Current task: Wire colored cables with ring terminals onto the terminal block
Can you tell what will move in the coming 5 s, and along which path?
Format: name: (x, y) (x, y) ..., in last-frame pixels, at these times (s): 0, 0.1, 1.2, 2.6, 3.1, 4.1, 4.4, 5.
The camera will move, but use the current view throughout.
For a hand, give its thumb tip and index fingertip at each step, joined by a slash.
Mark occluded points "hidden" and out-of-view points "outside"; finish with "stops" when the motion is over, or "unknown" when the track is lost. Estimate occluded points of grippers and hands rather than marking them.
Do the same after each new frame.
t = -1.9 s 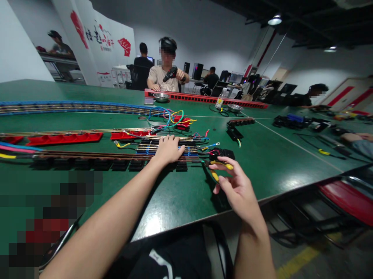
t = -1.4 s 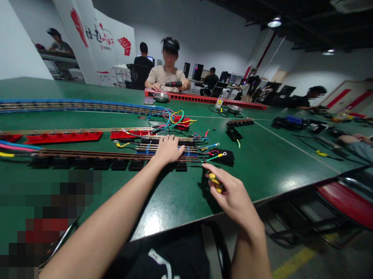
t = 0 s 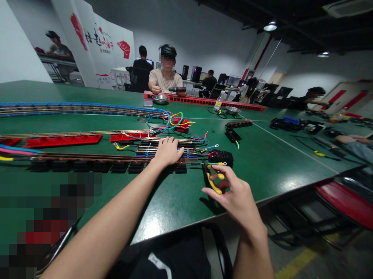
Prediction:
yellow-handled pliers: (213, 177) (213, 177) (222, 171) (210, 167) (215, 165) (209, 162) (208, 165) (204, 164)
right hand: (205, 188)/(211, 169) (204, 188)/(212, 169) (219, 179)/(230, 158) (209, 170)/(209, 157) (220, 172)/(225, 158) (209, 170)/(214, 157) (205, 171)/(205, 160) (205, 173)/(198, 163)

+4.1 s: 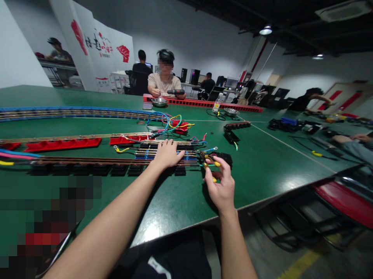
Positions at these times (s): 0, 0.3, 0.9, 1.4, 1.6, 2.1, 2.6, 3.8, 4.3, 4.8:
yellow-handled pliers: (208, 164) (206, 167) (202, 166) (202, 166) (202, 166) (201, 165) (201, 164) (200, 164) (201, 169) (202, 169)
right hand: (208, 171)/(213, 158) (204, 172)/(204, 162) (203, 174)/(197, 165) (203, 175)/(196, 166) (203, 175)/(196, 166) (203, 174)/(194, 167) (203, 174)/(192, 167) (203, 175)/(192, 167) (196, 176)/(194, 166) (197, 176)/(196, 167)

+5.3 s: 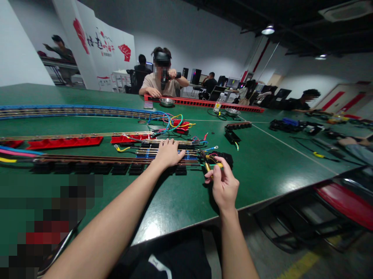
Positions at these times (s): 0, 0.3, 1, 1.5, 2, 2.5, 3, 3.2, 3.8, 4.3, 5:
yellow-handled pliers: (209, 162) (212, 163) (212, 164) (218, 164) (220, 155) (215, 128) (215, 131) (214, 132) (208, 134) (204, 138) (197, 139)
right hand: (215, 168)/(214, 158) (225, 164)/(223, 159) (214, 164)/(214, 159) (222, 167)/(226, 161) (224, 162)/(229, 153) (215, 126)/(216, 124) (217, 126)/(219, 128) (214, 128)/(215, 130) (207, 130)/(205, 130) (207, 128)/(201, 131) (191, 135)/(190, 136)

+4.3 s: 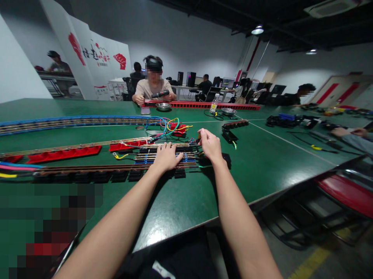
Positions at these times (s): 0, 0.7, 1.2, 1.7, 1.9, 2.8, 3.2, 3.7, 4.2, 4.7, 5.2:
yellow-handled pliers: (200, 139) (194, 141) (189, 144) (187, 148) (187, 146) (194, 140) (200, 140) (206, 139) (195, 138) (171, 136) (135, 137)
right hand: (202, 130)/(197, 133) (187, 138)/(187, 139) (183, 148)/(184, 143) (182, 155)/(183, 149) (182, 148)/(183, 145) (188, 135)/(188, 137) (204, 126)/(199, 132) (219, 128)/(208, 133) (192, 141)/(193, 133) (172, 145)/(176, 127) (134, 144)/(137, 131)

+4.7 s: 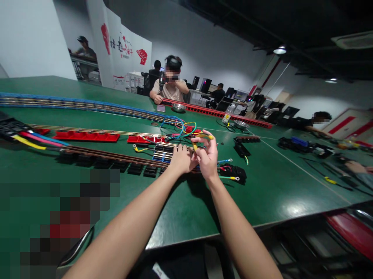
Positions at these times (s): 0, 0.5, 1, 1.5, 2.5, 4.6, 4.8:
yellow-handled pliers: (197, 140) (162, 134) (160, 138) (159, 139) (161, 139) hidden (156, 145)
right hand: (197, 149)/(202, 132) (161, 141)/(164, 128) (156, 149)/(162, 131) (158, 151)/(158, 129) (157, 146)/(160, 130) unknown

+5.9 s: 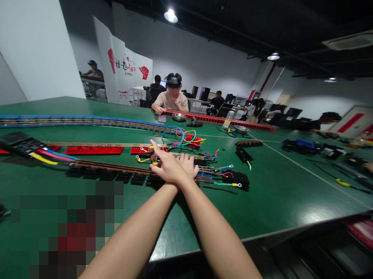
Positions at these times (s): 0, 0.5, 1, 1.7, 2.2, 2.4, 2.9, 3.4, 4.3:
right hand: (154, 168)/(154, 146) (154, 166)/(150, 144) (164, 163)/(168, 153) (155, 170)/(154, 150) (161, 166)/(170, 155) (160, 165)/(171, 159) (158, 165)/(166, 151) (161, 165)/(158, 147) (159, 164)/(155, 142)

